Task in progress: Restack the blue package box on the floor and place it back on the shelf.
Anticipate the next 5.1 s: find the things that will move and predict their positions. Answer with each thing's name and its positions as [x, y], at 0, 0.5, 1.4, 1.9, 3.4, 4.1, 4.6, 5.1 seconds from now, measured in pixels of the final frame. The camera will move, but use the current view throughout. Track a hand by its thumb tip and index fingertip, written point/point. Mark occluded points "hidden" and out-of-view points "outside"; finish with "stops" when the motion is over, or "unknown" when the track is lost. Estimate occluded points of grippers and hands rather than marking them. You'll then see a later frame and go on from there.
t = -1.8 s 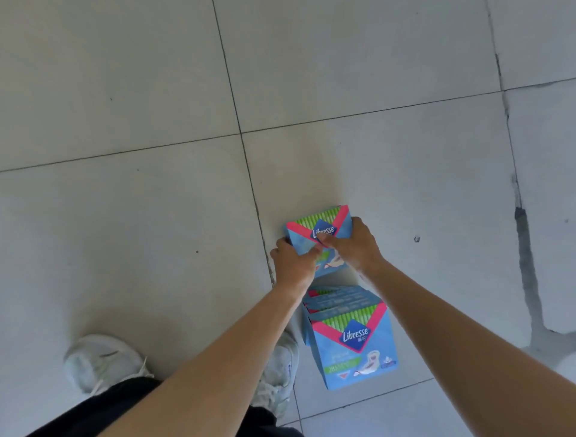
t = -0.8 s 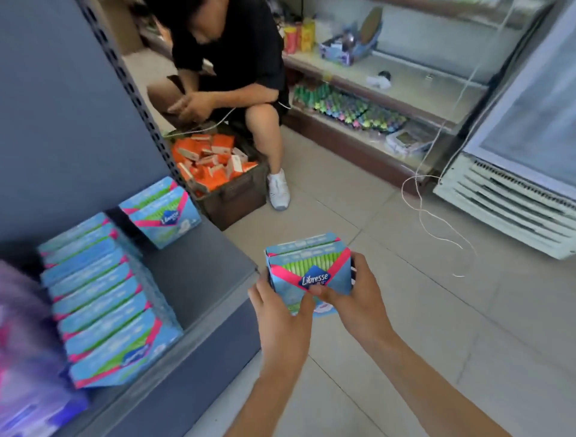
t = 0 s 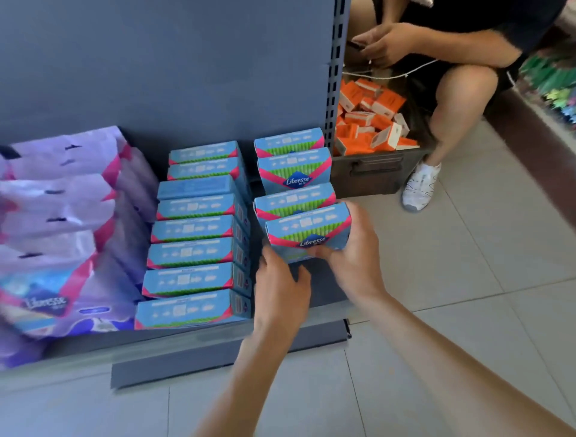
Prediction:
pair of blue Libresse boxes: [302, 221] [291, 194] stops
pair of blue Libresse boxes: hidden hidden hidden hidden outside outside [340, 285] [291, 237]
left hand: [299, 266]/[274, 244] [306, 269]/[293, 249] [351, 298]/[347, 277] outside outside outside [322, 329]/[298, 271] [297, 359]/[292, 320]
right hand: [302, 245]/[329, 207] [287, 212]/[315, 187] [361, 305]/[381, 292] outside outside outside [347, 331]/[369, 261] [287, 256]/[322, 227]

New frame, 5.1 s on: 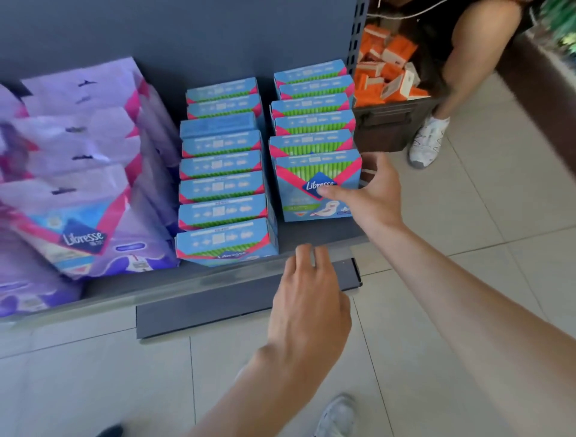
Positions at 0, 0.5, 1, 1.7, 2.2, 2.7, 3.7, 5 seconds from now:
pair of blue Libresse boxes: hidden hidden hidden outside outside outside outside [342, 212]
left hand: [337, 275]/[329, 242] [336, 272]/[326, 243] [364, 322]/[366, 284] outside outside outside outside/[468, 426] [339, 275]/[292, 217]
right hand: [317, 189]/[350, 161] [317, 190]/[356, 166] [374, 273]/[425, 248] outside outside outside outside [339, 238]/[373, 193]

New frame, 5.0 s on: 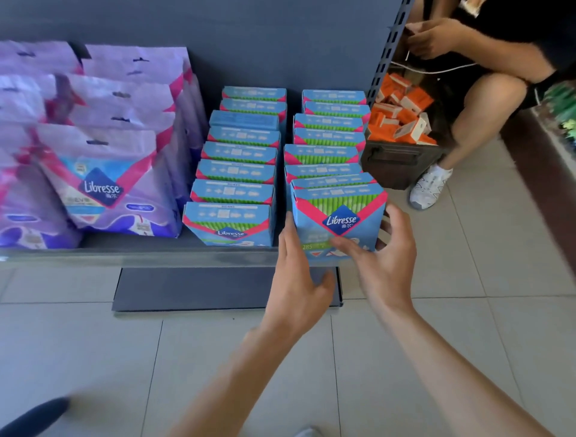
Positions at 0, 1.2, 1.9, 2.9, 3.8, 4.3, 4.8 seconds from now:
pair of blue Libresse boxes: [338, 214] [323, 215] [321, 208] stops
left hand: [324, 270]/[293, 210] [293, 277]/[302, 242] [213, 273]/[233, 236] [260, 165]/[254, 131] [254, 133]/[243, 109] [255, 121]/[250, 99] [265, 109]/[263, 93]
right hand: [330, 236]/[368, 203] [313, 247]/[343, 211] [326, 244]/[323, 220] [300, 162]/[316, 145] [315, 131]/[338, 114] [321, 115]/[344, 100] [318, 100]/[340, 92]

